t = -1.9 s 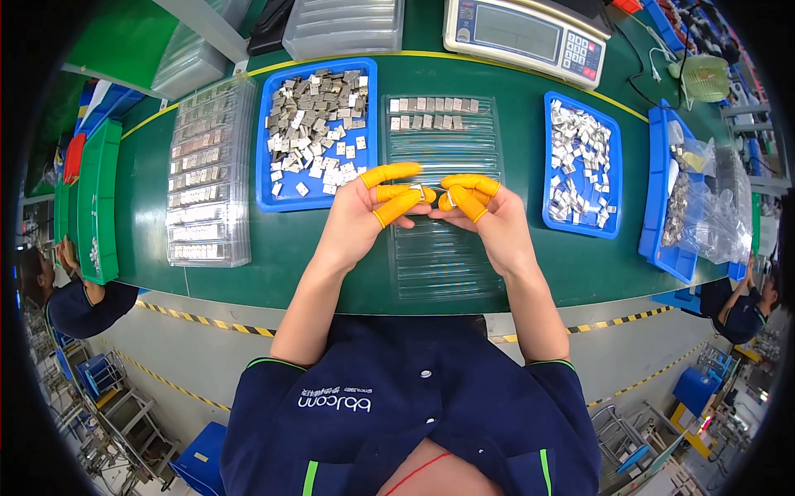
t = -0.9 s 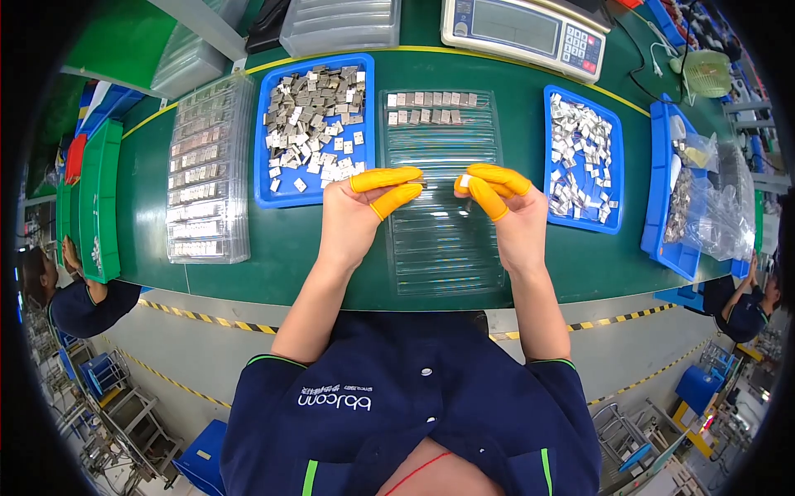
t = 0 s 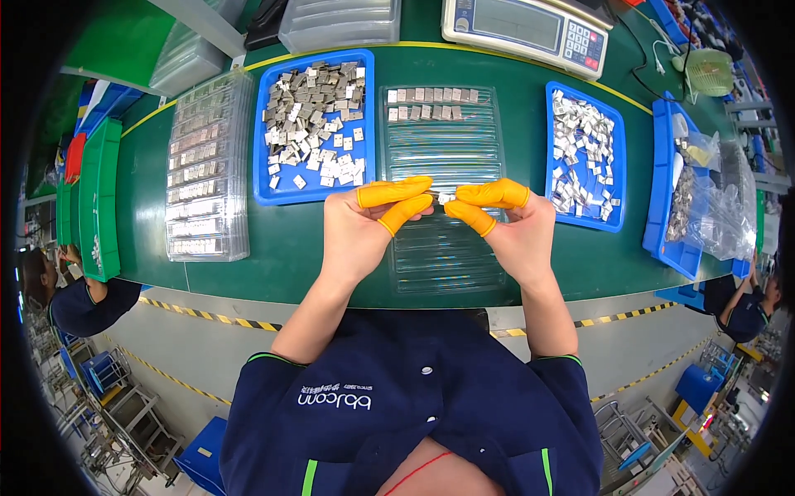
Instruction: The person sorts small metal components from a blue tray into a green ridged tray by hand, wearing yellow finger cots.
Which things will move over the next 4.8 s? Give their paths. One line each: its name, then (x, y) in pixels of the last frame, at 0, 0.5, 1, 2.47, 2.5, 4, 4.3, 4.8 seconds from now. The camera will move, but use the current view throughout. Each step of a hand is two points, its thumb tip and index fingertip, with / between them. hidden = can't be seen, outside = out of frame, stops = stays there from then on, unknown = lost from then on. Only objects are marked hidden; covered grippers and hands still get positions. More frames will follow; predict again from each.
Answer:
small metal shell: (434, 196) (432, 229) (432, 224) (464, 114) stops
small white connector insert: (445, 198) (443, 234) (437, 224) hidden hidden hidden hidden hidden
left hand: (419, 201)/(422, 181) (414, 231)/(422, 209) (417, 227)/(425, 211) (312, 181)/(308, 164) (319, 180)/(317, 162) (456, 275)/(467, 216) (437, 301)/(464, 249) (337, 150)/(328, 141)
right hand: (457, 209)/(462, 194) (442, 238)/(436, 214) (434, 230)/(430, 215) (482, 132)/(478, 116) (481, 132)/(477, 117) (546, 143)/(546, 124) (579, 180)/(591, 171) (573, 174)/(580, 169)

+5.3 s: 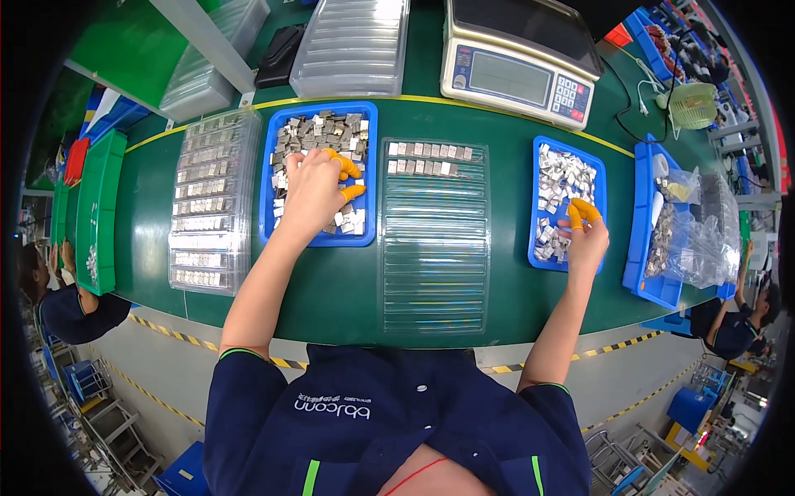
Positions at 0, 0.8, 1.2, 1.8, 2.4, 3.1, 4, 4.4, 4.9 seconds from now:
small metal shell: hidden (377, 202) (443, 227) (456, 260) (466, 171) stops
small white connector insert: hidden (570, 199) (459, 230) (458, 265) hidden hidden hidden hidden hidden
small white connector insert: hidden hidden hidden hidden hidden hidden hidden (578, 202) (590, 220)
left hand: (357, 189)/(351, 175) (370, 207)/(368, 194) (429, 235)/(431, 216) (441, 258)/(447, 244) (363, 204)/(361, 181) (318, 205)/(315, 187) (335, 195)/(336, 182) (310, 202)/(319, 188) (308, 203)/(315, 191)
right hand: (571, 215)/(575, 206) (571, 212)/(575, 200) (463, 240)/(466, 223) (451, 268)/(457, 244) (478, 180)/(480, 168) (566, 201)/(572, 193) (570, 217)/(574, 214) (576, 210)/(581, 205) (583, 219)/(592, 219)

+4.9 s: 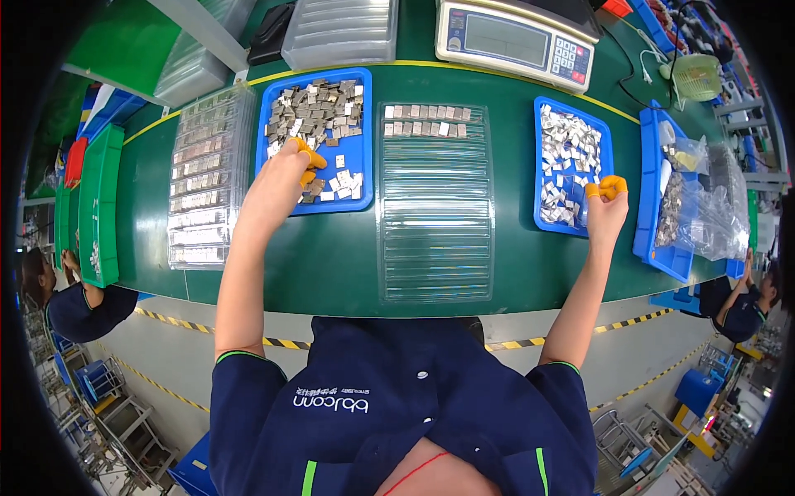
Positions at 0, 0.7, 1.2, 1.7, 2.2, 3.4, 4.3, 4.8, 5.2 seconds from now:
small metal shell: hidden (389, 174) (421, 200) (440, 237) (462, 198) (454, 199) (464, 155) (475, 131) (469, 131)
small white connector insert: (596, 184) (496, 169) (432, 201) (446, 240) hidden hidden hidden hidden hidden
left hand: (304, 173)/(311, 161) (376, 181)/(378, 166) (409, 208)/(409, 191) (427, 241)/(433, 229) (451, 203)/(454, 210) (448, 211)/(448, 207) (452, 149)/(459, 161) (468, 165)/(465, 132) (470, 167)/(464, 135)
right hand: (590, 183)/(599, 183) (499, 185)/(507, 173) (443, 212)/(444, 202) (443, 251)/(432, 227) (473, 204)/(478, 187) (476, 205)/(468, 193) (481, 168)/(481, 154) (495, 136)/(488, 126) (506, 138)/(500, 129)

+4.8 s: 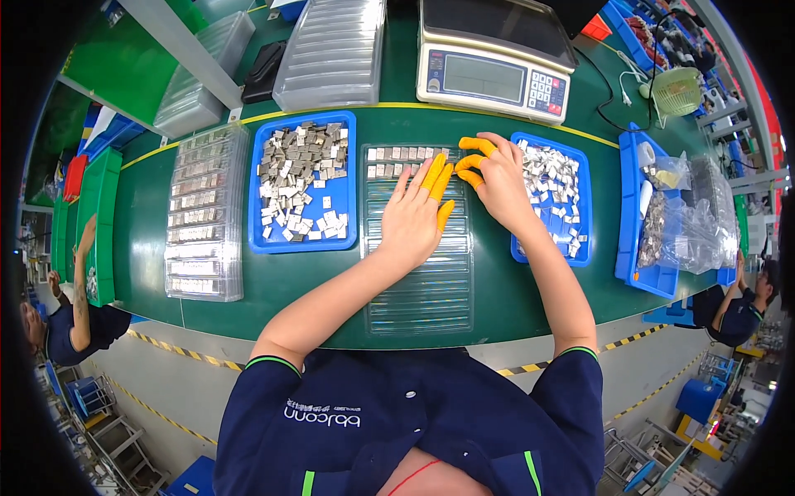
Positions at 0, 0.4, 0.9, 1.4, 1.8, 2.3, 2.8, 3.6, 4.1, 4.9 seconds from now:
small metal shell: hidden hidden hidden hidden hidden (325, 162) (370, 226) (385, 242) (388, 244) (382, 259)
left hand: (447, 204)/(444, 171) (450, 205)/(444, 174) (424, 189)/(424, 157) (298, 180)/(293, 167) (310, 179)/(310, 169) (321, 173)/(320, 162) (371, 233)/(373, 207) (374, 247)/(377, 233) (377, 252)/(383, 238) (369, 268)/(374, 249)
right hand: (473, 173)/(466, 164) (484, 175)/(478, 166) (546, 217)/(558, 199) (546, 216)/(552, 206) (551, 214)/(557, 207) (564, 205)/(576, 194) (508, 213)/(513, 190) (400, 253)/(402, 233) (397, 243)/(404, 222) (397, 263)/(394, 248)

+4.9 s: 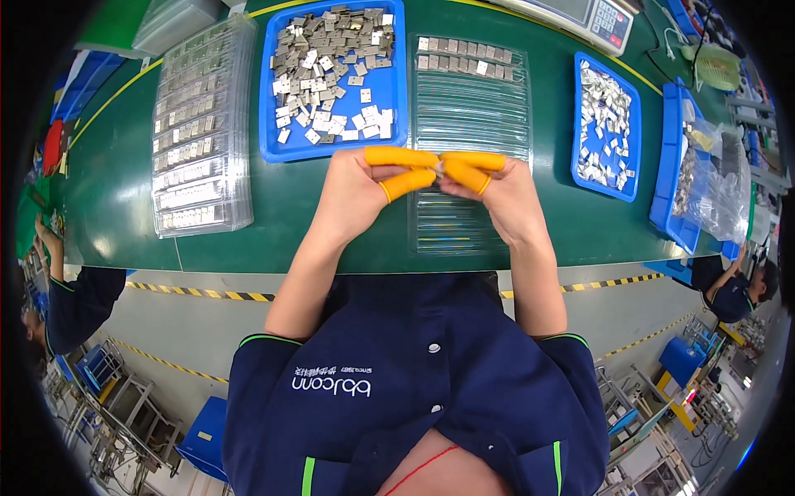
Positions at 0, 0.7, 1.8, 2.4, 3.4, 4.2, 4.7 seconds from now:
small metal shell: (437, 166) (425, 162) (429, 118) (421, 82) stops
small metal shell: hidden hidden hidden hidden (462, 134) (443, 139) (445, 144)
small white connector insert: hidden hidden hidden hidden (501, 139) (477, 150) (454, 148)
left hand: (419, 176)/(424, 154) (410, 169)/(412, 149) (405, 158)/(394, 125) (356, 127)/(357, 104) (443, 147)/(450, 132) (430, 152)/(435, 140) (428, 149)/(433, 136)
right hand: (452, 172)/(446, 154) (453, 174)/(457, 153) (446, 124)/(446, 113) (572, 125)/(575, 109) (512, 151)/(518, 135) (477, 161)/(483, 141) (470, 156)/(469, 138)

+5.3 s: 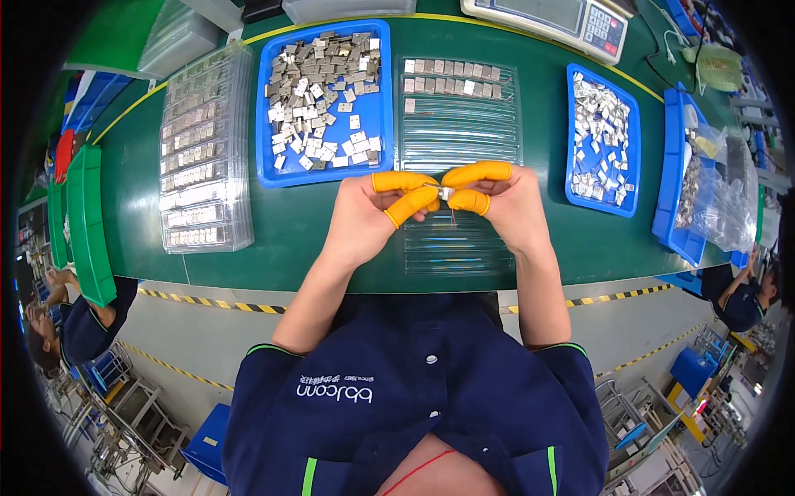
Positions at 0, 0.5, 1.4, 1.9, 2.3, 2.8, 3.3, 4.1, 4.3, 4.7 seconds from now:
small metal shell: (439, 190) (428, 167) (421, 105) stops
small white connector insert: (447, 193) (432, 170) hidden hidden hidden hidden hidden hidden hidden hidden
small metal shell: hidden hidden hidden hidden (365, 121) (389, 130) (454, 140) (461, 152) (461, 156) (465, 189)
small white connector insert: hidden hidden hidden hidden hidden hidden (620, 127) (486, 144) (472, 154) (475, 193)
left hand: (422, 193)/(429, 181) (414, 177)/(426, 172) (344, 130)/(337, 117) (360, 128)/(346, 116) (359, 129)/(355, 114) (379, 137)/(380, 125) (442, 152)/(441, 131) (450, 165)/(451, 143) (447, 166)/(447, 144) (445, 193)/(452, 173)
right hand: (450, 197)/(447, 177) (436, 177)/(435, 160) (465, 111)/(466, 93) (582, 163)/(593, 142) (596, 152)/(602, 140) (594, 149)/(603, 142) (615, 138)/(627, 131) (491, 159)/(496, 143) (481, 165)/(485, 150) (472, 196)/(465, 172)

